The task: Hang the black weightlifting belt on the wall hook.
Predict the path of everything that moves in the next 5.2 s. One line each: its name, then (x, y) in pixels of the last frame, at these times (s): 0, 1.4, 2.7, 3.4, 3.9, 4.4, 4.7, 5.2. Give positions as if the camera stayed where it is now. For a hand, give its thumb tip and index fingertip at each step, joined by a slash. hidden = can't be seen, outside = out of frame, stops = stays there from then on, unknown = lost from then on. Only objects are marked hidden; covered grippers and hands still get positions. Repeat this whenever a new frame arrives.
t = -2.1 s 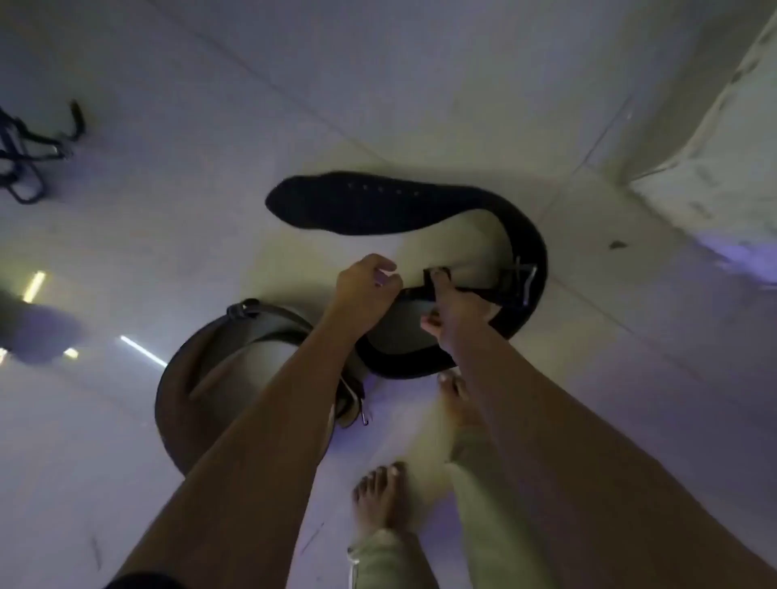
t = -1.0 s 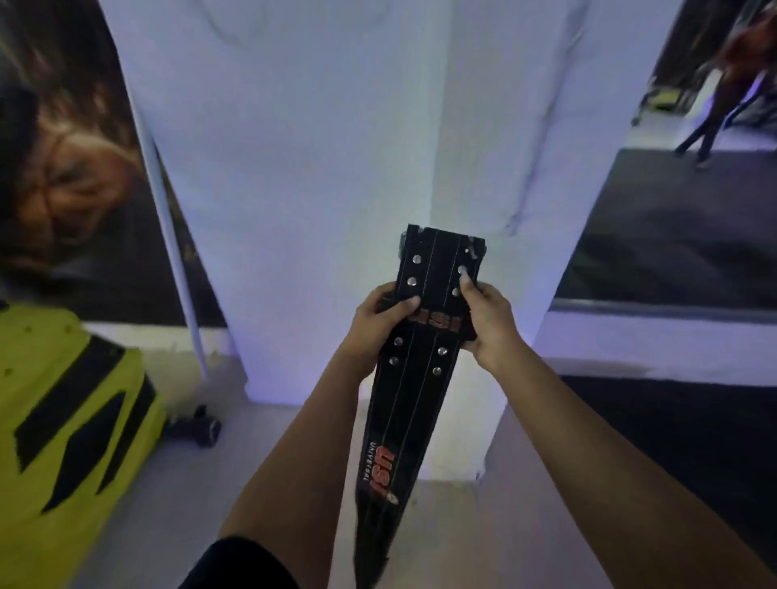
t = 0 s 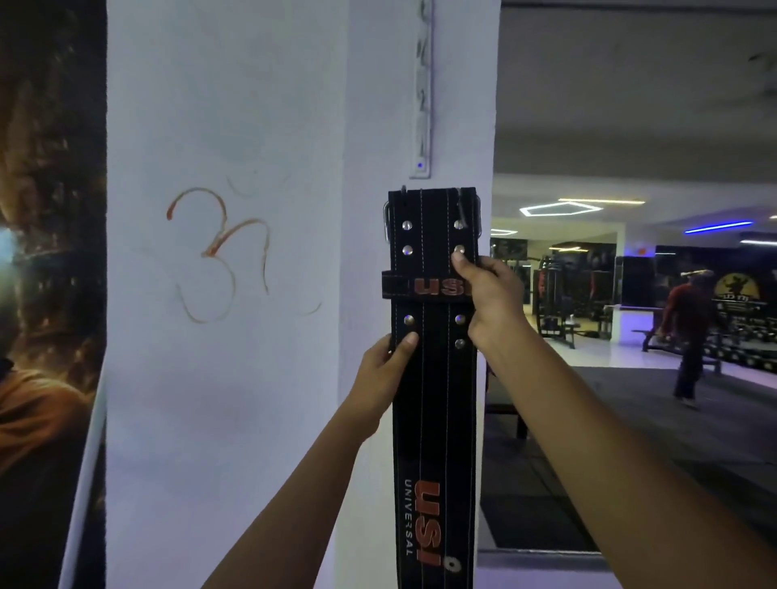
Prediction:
black USI weightlifting belt: (435, 419) (433, 420) (440, 439) (444, 441) (440, 441) (437, 433) (434, 436) (427, 430)
left hand: (415, 329)/(429, 332) (418, 401)/(420, 382) (440, 258)/(439, 268) (430, 255)/(430, 264) (439, 257)/(438, 267) (435, 262)/(433, 260) (412, 227)/(424, 235) (383, 208)/(408, 226)
right hand: (449, 255)/(459, 259) (463, 220)/(470, 230) (444, 444)/(445, 412) (451, 445)/(452, 421) (459, 371)/(462, 360) (468, 244)/(468, 256) (460, 250)/(451, 237) (463, 196)/(441, 211)

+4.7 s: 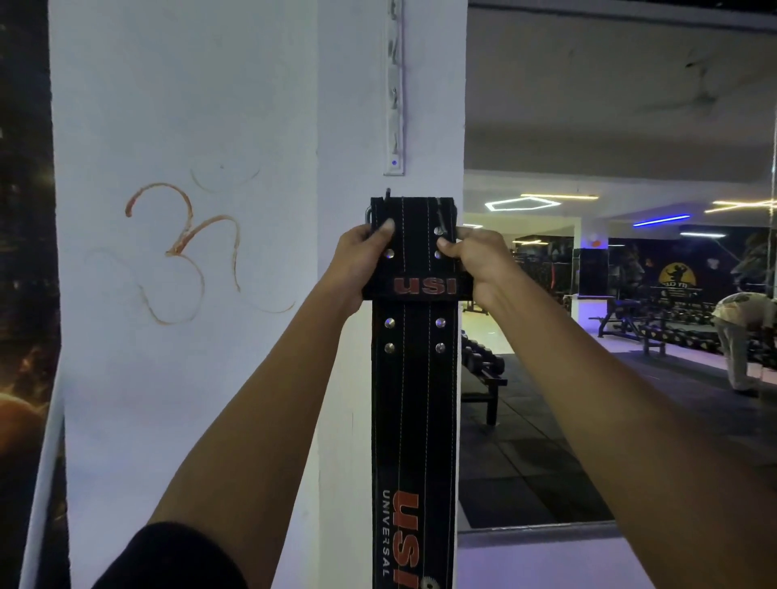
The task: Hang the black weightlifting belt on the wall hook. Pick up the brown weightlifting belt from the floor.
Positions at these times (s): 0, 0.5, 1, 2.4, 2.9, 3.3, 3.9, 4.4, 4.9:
black USI weightlifting belt: (414, 425) (407, 420) (403, 386) (391, 341) (391, 394) stops
left hand: (392, 224)/(402, 232) (363, 206)/(387, 223) (367, 184)/(382, 203) (368, 212)/(369, 214) (331, 341)/(335, 333) outside outside outside outside
right hand: (437, 246)/(428, 234) (439, 194)/(418, 209) (434, 193)/(426, 197) (421, 211)/(428, 224) (392, 329)/(393, 327) outside outside outside outside

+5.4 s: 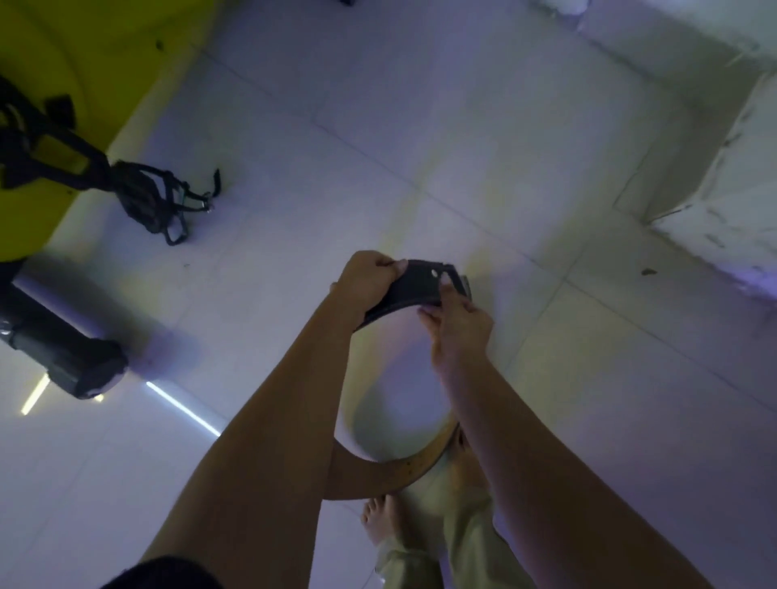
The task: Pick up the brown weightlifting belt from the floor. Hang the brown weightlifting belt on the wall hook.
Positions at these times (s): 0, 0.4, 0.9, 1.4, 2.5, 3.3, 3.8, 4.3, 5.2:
brown-lined Rishi Fitness weightlifting belt: (388, 316) (394, 420) hidden hidden hidden hidden hidden hidden hidden
left hand: (407, 260)/(403, 277) (552, 201)/(537, 242) unknown
right hand: (436, 282)/(439, 282) (645, 211)/(617, 218) unknown

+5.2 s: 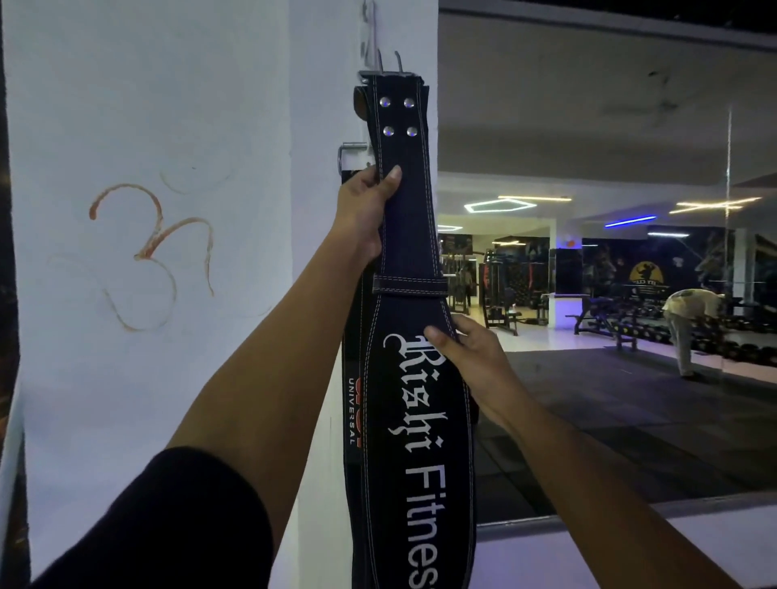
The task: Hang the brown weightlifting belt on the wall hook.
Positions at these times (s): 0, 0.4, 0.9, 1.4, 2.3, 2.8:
brown-lined Rishi Fitness weightlifting belt: (415, 370) (413, 368) (402, 367) (395, 368) (391, 364) (379, 302)
left hand: (400, 173)/(407, 172) (397, 182)/(405, 176) (389, 193)/(395, 189) (393, 229)/(398, 203) (348, 155)/(361, 159) (347, 114)/(362, 120)
right hand: (421, 329)/(418, 315) (422, 344)/(428, 317) (422, 297)/(421, 275) (399, 142)/(398, 158) (392, 150)/(388, 159) (384, 121)/(388, 129)

